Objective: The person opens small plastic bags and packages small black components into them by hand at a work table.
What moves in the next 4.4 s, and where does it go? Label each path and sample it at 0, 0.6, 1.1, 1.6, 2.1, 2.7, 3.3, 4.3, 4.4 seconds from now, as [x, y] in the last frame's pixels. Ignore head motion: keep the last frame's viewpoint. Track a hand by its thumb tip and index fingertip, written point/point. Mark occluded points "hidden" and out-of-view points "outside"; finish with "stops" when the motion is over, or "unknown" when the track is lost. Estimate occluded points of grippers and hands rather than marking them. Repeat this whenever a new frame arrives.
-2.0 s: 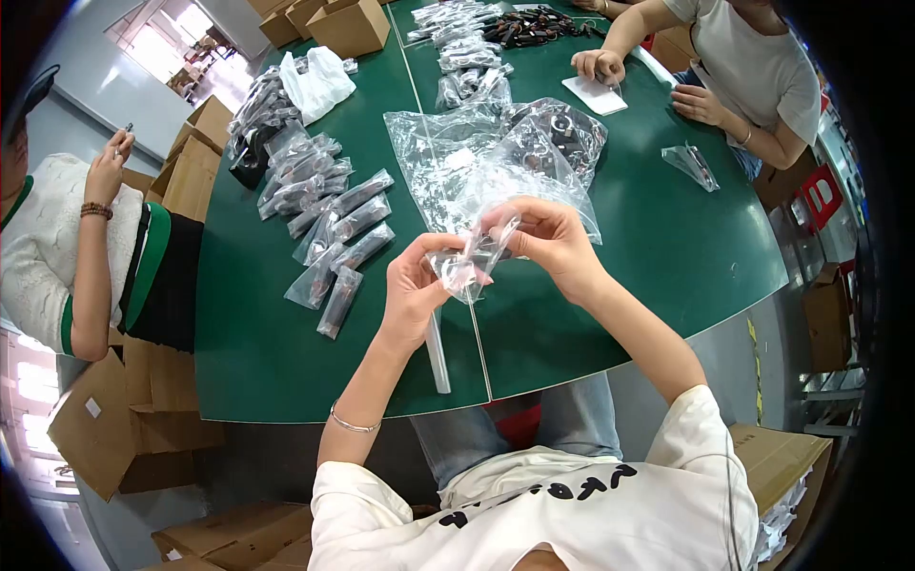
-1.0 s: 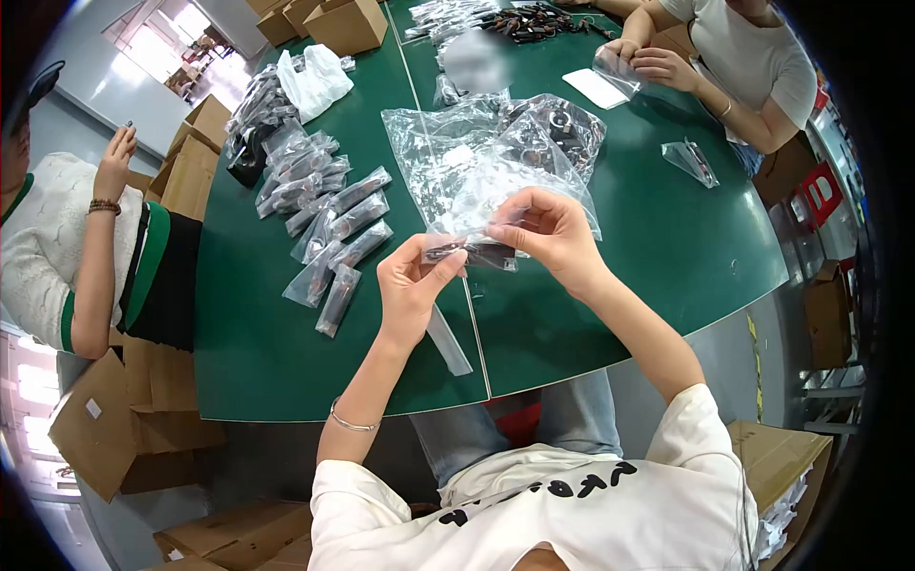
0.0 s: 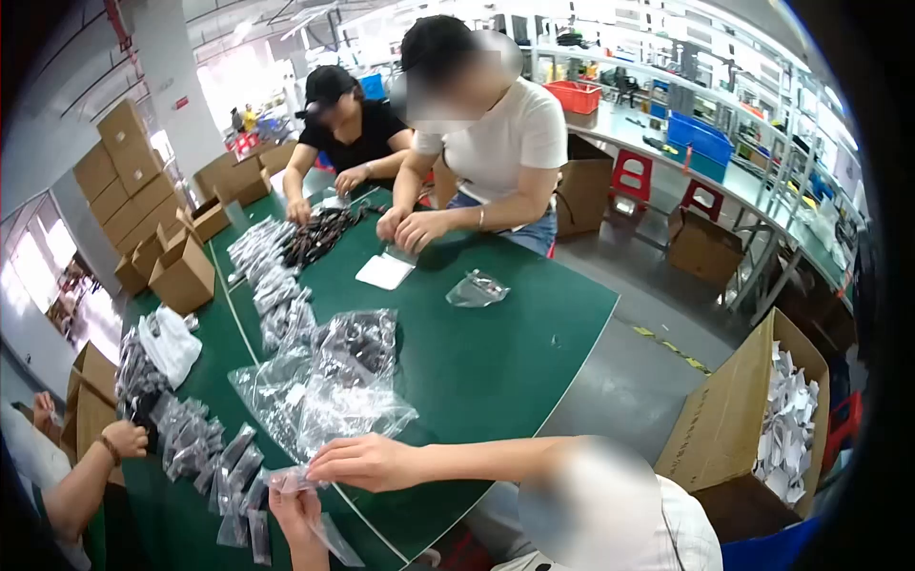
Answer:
small clear bag with black component inside: [293, 481] [313, 473] [316, 479] [310, 477] [310, 478] [309, 471] [319, 468] [314, 454] [314, 449]
small clear plastic bag: [336, 538] [336, 543] [330, 545] [319, 543] [313, 545] [334, 540] [336, 536] stops
left hand: [288, 478]/[296, 479] [283, 479]/[300, 467] [285, 481]/[308, 470] [276, 477]/[294, 471] [268, 480]/[285, 475] [291, 475]/[297, 465] [289, 473]/[299, 467] [268, 471]/[293, 454] [273, 470]/[298, 457]
right hand: [335, 478]/[316, 476] [334, 476]/[318, 473] [333, 463]/[322, 460] [333, 478]/[320, 472] [333, 485]/[315, 475] [328, 466]/[317, 455] [329, 467]/[319, 456] [328, 447]/[317, 435] [328, 443]/[319, 430]

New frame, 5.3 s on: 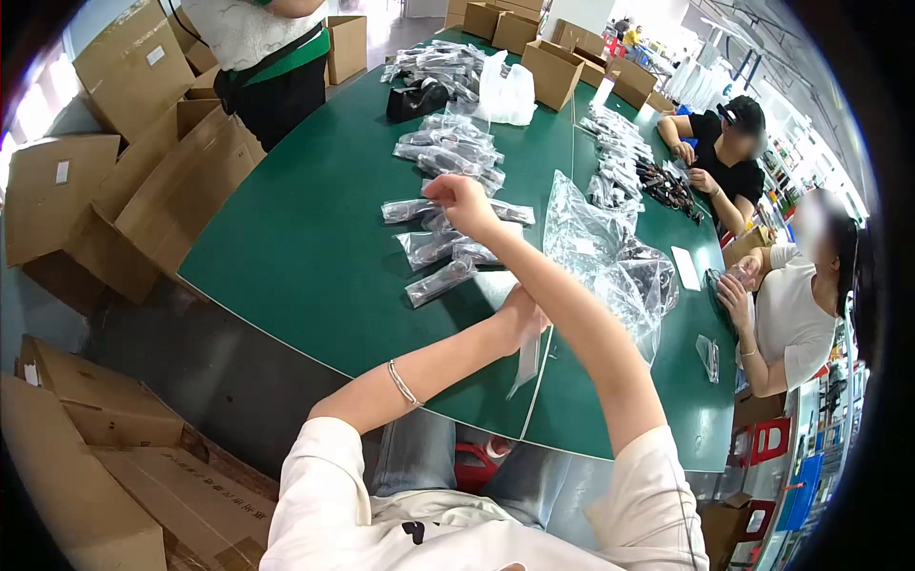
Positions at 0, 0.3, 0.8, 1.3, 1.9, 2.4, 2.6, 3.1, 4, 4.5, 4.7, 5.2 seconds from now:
small clear plastic bag: [523, 350] [527, 358] [535, 337] [618, 309] [618, 315] [620, 319] [616, 320] [603, 317] [592, 315] [576, 307] [592, 311] [571, 315]
left hand: [563, 280]/[566, 291] [557, 288]/[565, 284] [513, 247]/[525, 264] [581, 282]/[593, 297] [583, 307]/[584, 307] [589, 327]/[583, 328] [592, 320]/[585, 309] [577, 283]/[580, 296] [583, 305]/[583, 306] [591, 322]/[582, 322] [590, 314]/[577, 319] [570, 307]/[559, 303]
right hand: [442, 202]/[428, 193] [450, 208]/[439, 194] [553, 346]/[564, 312] [643, 320]/[648, 310] [653, 312]/[652, 307] [655, 314]/[653, 306] [651, 316]/[649, 307] [635, 321]/[636, 313] [619, 323]/[624, 313] [593, 338]/[601, 330] [624, 323]/[625, 324] [622, 322]/[627, 299]

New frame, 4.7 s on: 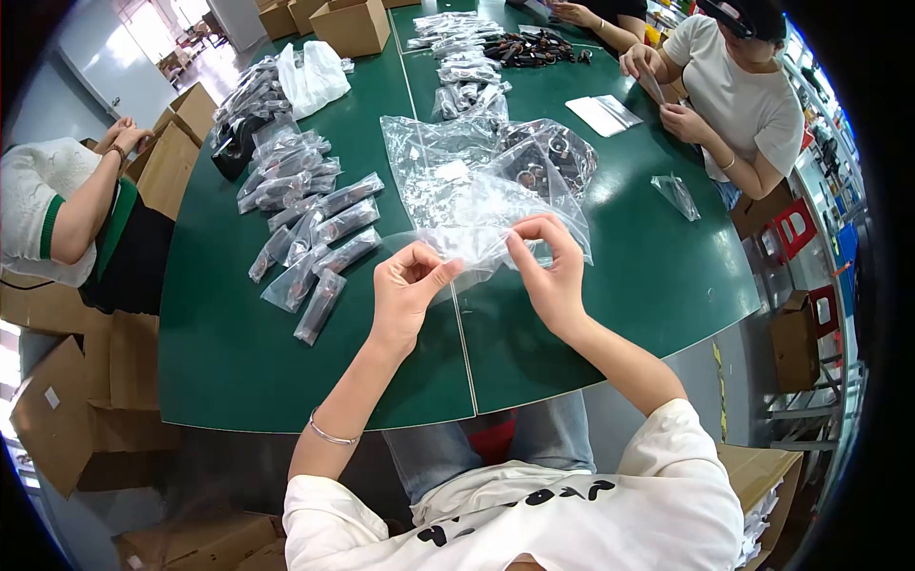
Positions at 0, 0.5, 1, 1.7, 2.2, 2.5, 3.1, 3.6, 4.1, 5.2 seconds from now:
small clear plastic bag: [457, 254] [447, 267] [441, 282] [434, 260] [444, 270] [441, 282] [445, 277] [447, 273] [446, 269] [460, 261]
black component with metal key ring: hidden hidden hidden [557, 197] [575, 310] [455, 289] [461, 270] [460, 266] stops
large clear bag of black components: [538, 173] [543, 178] [563, 181] stops
left hand: [455, 260]/[442, 274] [441, 259]/[423, 265] [434, 257]/[438, 253] [438, 260]/[429, 233] [443, 274]/[441, 234] [465, 291]/[465, 242] [464, 293]/[457, 239] [463, 292]/[460, 243] [458, 289]/[454, 235] [453, 287]/[458, 230]
right hand: [508, 241]/[512, 240] [533, 225]/[525, 197] [574, 190]/[571, 167] [573, 172]/[560, 164] [586, 308]/[532, 269] [476, 290]/[453, 265] [465, 291]/[450, 257] [462, 285]/[459, 249] [465, 279]/[462, 243] [472, 269]/[464, 237]

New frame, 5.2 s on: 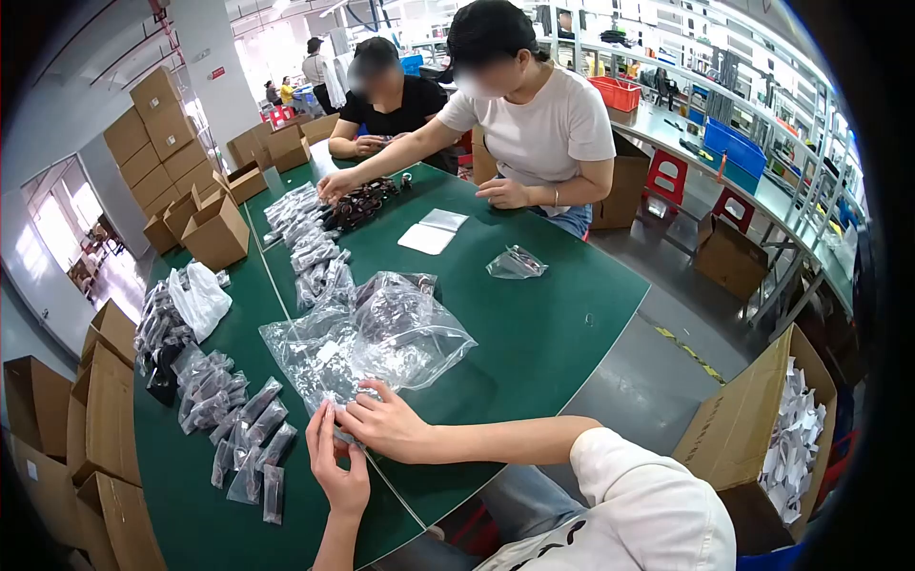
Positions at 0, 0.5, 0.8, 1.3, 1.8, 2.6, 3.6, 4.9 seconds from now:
small clear plastic bag: [345, 427] [315, 427] [350, 451] [376, 448] [377, 426] [392, 425] [332, 419] [337, 403]
black component with metal key ring: [346, 425] [321, 429] [370, 472] [391, 474] [377, 458] [381, 465] [351, 434] [346, 426]
left hand: [349, 447]/[330, 407] [313, 440]/[294, 414] [289, 430]/[312, 406] [387, 474]/[400, 461] [368, 440]/[376, 446] [380, 448]/[382, 454] [343, 428]/[348, 414] [342, 435]/[330, 420]
right hand: [359, 427]/[339, 408] [348, 455]/[342, 443] [353, 459]/[353, 449] [367, 411]/[367, 397] [369, 372]/[359, 353] [370, 370]/[362, 365] [359, 412]/[352, 415] [370, 400]/[354, 402]

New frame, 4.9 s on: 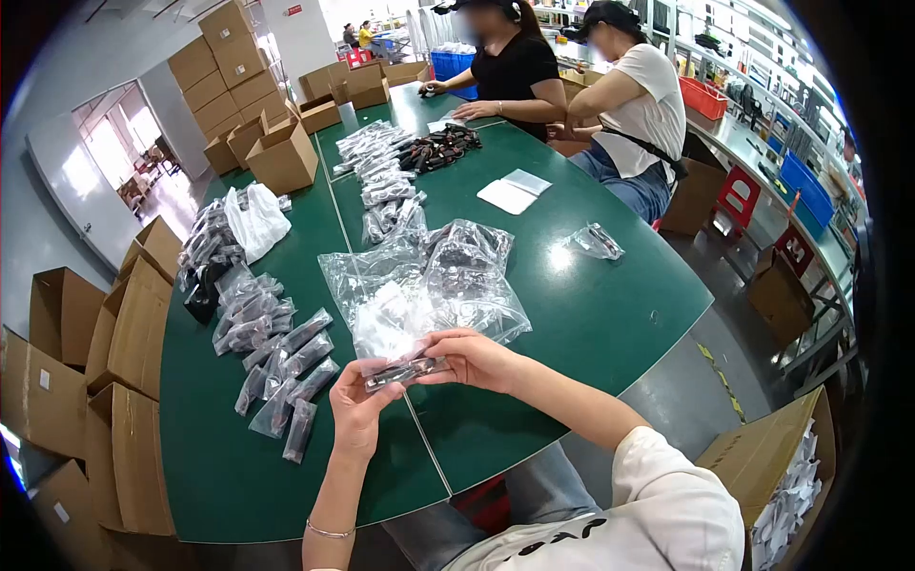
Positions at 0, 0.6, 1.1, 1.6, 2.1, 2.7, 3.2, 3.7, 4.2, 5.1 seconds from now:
small clear plastic bag: [396, 347] [377, 362] [392, 368] [382, 364] [394, 374] [391, 372] [372, 363] [214, 400] [233, 397] [232, 405]
black component with metal key ring: [400, 374] [382, 377] [392, 374] [382, 370] [394, 378] [391, 374] [369, 364] [214, 400] [233, 397] [232, 405]
left hand: [394, 383]/[385, 364] [364, 368]/[364, 369] [364, 374]/[371, 360] [364, 367]/[365, 360] [365, 371]/[374, 365] [367, 365]/[373, 360] [334, 359]/[339, 364] [206, 405]/[206, 407] [222, 411]/[220, 414] [412, 383]/[420, 372]
right hand: [431, 351]/[414, 349] [412, 374]/[397, 367] [425, 356]/[406, 353] [410, 382]/[397, 360] [417, 362]/[401, 360] [413, 372]/[403, 360] [418, 362]/[399, 349] [424, 364]/[407, 366] [456, 348]/[440, 348] [556, 243]/[549, 234]

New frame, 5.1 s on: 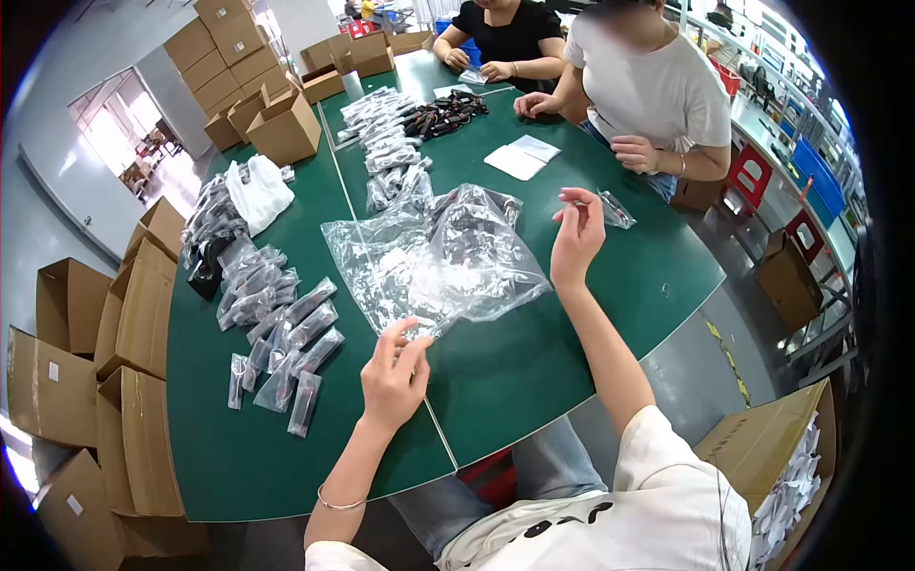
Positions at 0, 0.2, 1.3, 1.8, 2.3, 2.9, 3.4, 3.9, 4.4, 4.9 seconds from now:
left hand: [417, 353]/[426, 341] [392, 345]/[399, 338] [518, 514]/[533, 505] [516, 521]/[526, 511] [513, 520]/[527, 512] [516, 516]/[529, 507] [514, 511]/[527, 500] stops
right hand: [566, 208]/[559, 200] [561, 209]/[554, 206] [537, 208]/[531, 215] [542, 209]/[536, 220] [542, 210]/[536, 220] [541, 210]/[534, 221] stops

